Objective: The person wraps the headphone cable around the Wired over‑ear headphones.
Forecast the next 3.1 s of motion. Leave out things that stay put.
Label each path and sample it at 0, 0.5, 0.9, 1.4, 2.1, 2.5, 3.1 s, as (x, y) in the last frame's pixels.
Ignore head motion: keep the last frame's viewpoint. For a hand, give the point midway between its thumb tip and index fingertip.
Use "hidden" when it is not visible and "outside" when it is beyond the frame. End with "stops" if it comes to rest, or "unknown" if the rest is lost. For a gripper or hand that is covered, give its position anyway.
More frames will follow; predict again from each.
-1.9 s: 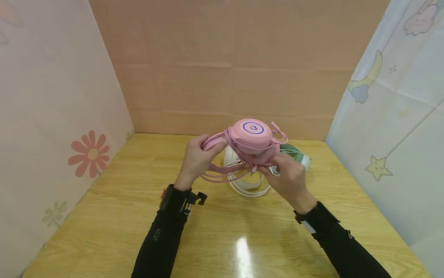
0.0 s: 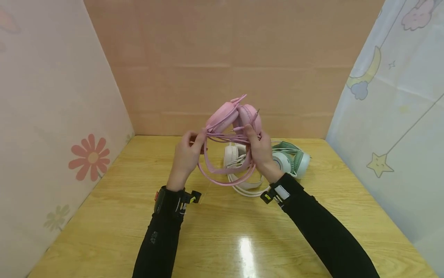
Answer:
pink wired over-ear headphones: (231, 137) (210, 144) (200, 153) (192, 165) (189, 170) (186, 168) hidden
left hand: (207, 132) (196, 131) (188, 143) (182, 157) (179, 161) (176, 159) unknown
right hand: (250, 130) (226, 130) (213, 142) (207, 155) (200, 160) (198, 160) unknown

